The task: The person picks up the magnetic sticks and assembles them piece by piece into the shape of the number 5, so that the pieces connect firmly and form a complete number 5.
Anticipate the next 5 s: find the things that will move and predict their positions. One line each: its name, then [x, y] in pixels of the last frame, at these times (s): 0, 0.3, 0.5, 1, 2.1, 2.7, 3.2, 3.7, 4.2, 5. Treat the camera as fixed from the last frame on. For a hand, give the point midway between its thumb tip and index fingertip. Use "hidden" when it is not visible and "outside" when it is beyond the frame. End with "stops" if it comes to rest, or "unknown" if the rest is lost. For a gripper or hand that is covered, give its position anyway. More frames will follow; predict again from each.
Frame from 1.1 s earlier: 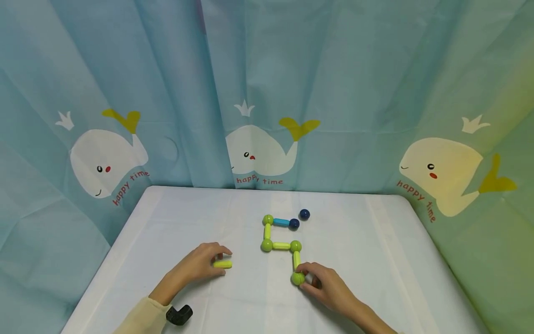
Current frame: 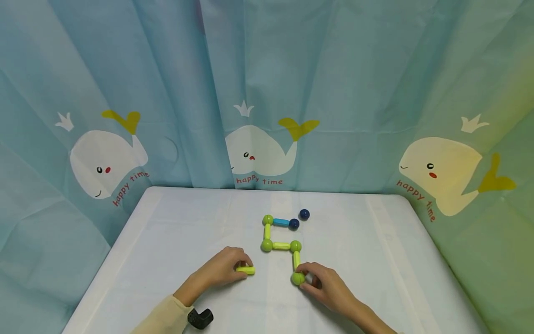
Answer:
lime green magnetic stick: [245, 270] [262, 275] [271, 278] [277, 279] [283, 277] stops
left hand: [260, 272] [277, 277] [287, 280] [293, 281] [297, 280] [297, 277] [297, 277] [296, 272] [293, 243] [311, 213]

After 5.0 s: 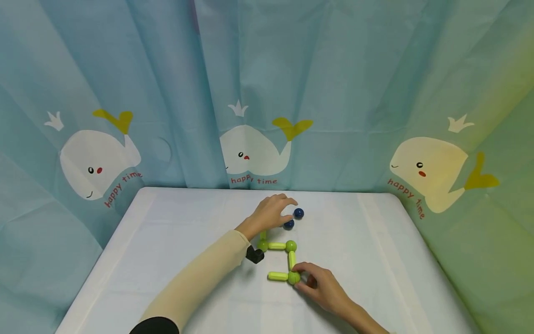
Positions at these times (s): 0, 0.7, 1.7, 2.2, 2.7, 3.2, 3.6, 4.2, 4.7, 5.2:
dark blue magnetic ball: [299, 213] [299, 213] [298, 215] [298, 213] [287, 211] [268, 223] [254, 240] [256, 269] [260, 274] [262, 275]
left hand: [306, 211] [316, 212] [312, 217] [312, 214] [301, 213] [281, 225] [267, 242] [268, 271] [274, 276] [276, 277]

